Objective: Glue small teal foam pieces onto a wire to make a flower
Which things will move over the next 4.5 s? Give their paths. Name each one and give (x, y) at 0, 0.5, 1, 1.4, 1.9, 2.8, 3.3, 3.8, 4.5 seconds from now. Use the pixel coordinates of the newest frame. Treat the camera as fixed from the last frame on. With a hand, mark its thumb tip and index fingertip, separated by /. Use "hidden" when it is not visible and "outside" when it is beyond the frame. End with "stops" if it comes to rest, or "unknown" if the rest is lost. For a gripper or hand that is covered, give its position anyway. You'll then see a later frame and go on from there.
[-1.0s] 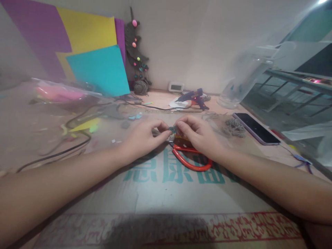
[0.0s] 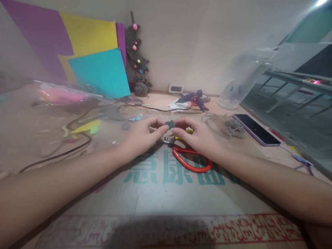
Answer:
right hand: (173, 129)/(173, 128) (173, 130)/(175, 134) (172, 132)/(174, 136) (173, 131)/(174, 135) (174, 130)/(174, 134) (175, 127)/(176, 132) (174, 127)/(172, 126) (173, 134)/(166, 118) (175, 125)/(176, 131)

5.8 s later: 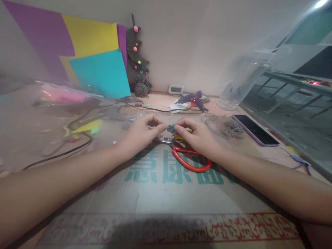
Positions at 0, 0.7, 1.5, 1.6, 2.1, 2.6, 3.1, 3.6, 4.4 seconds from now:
left hand: (168, 125)/(162, 129) (167, 125)/(164, 127) (161, 129)/(164, 129) (162, 128)/(165, 128) (169, 127)/(166, 134) (169, 133)/(166, 137) (170, 132)/(168, 136) (170, 127)/(165, 134) (182, 154)/(170, 152)
right hand: (174, 127)/(174, 132) (175, 126)/(176, 131) (175, 126)/(176, 131) (175, 126)/(175, 131) (174, 126)/(175, 131) (175, 127)/(174, 131) (174, 127)/(175, 131) (175, 124)/(176, 129) (178, 122)/(179, 127)

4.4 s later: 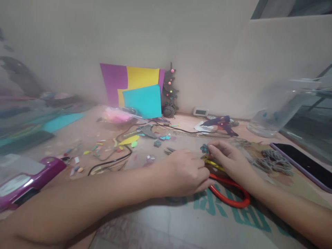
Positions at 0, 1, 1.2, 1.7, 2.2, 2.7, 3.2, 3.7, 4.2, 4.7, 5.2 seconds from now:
teal foam flower on wire: (205, 149) (203, 150) (203, 150) (202, 151) (202, 152) (202, 152) (203, 151) (199, 152) (196, 146) (197, 147) (201, 150)
left hand: (214, 181)/(199, 176) (151, 142)/(159, 143) (154, 141)/(158, 141) (162, 143)/(159, 144) (162, 144)/(157, 146) (178, 128)/(165, 131) (198, 152)/(197, 149) (196, 153)/(192, 157) (194, 147)/(189, 152) (194, 148)/(191, 152) (198, 153)/(195, 153)
right hand: (208, 146)/(207, 151) (205, 146)/(206, 152) (206, 147)/(206, 152) (205, 147)/(206, 154) (204, 148)/(205, 153) (205, 147)/(206, 154) (207, 148)/(208, 154) (205, 150)/(202, 152) (207, 148)/(204, 145) (213, 141)/(206, 145) (204, 153)/(203, 155)

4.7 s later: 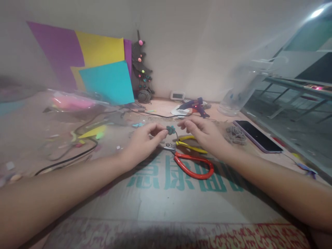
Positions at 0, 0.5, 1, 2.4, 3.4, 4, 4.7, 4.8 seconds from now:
right hand: (184, 122)/(179, 127) (177, 136)/(177, 138) (179, 133)/(176, 126) (178, 135)/(178, 139) (182, 127)/(180, 130) (181, 127)/(182, 132) (194, 114)/(197, 110) (192, 114)/(195, 112)

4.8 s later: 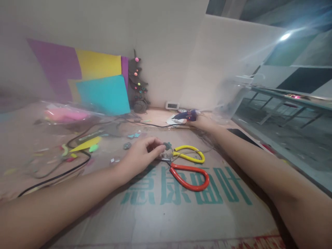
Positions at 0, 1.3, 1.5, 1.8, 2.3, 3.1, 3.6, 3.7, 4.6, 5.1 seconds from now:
blue hot glue gun: (188, 116) (196, 147) stops
left hand: (165, 146)/(163, 151) (163, 142)/(159, 145) stops
right hand: (186, 123)/(190, 121) (186, 151)/(191, 152) (185, 151)/(192, 152) (185, 152)/(191, 153) (185, 151)/(191, 153) (185, 151)/(192, 153) (184, 151)/(192, 153) (184, 151)/(192, 153) stops

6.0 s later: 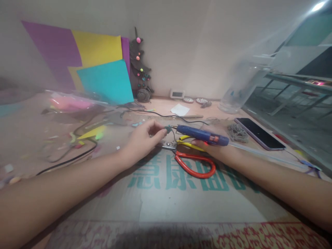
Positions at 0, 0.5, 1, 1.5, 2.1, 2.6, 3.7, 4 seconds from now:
blue hot glue gun: (202, 135) (202, 135) (202, 135) (201, 135) (204, 126) hidden (192, 99) (192, 99)
right hand: (189, 140)/(199, 142) (189, 139)/(200, 142) (188, 139)/(199, 142) (189, 139)/(199, 141) (196, 131)/(195, 130) unknown

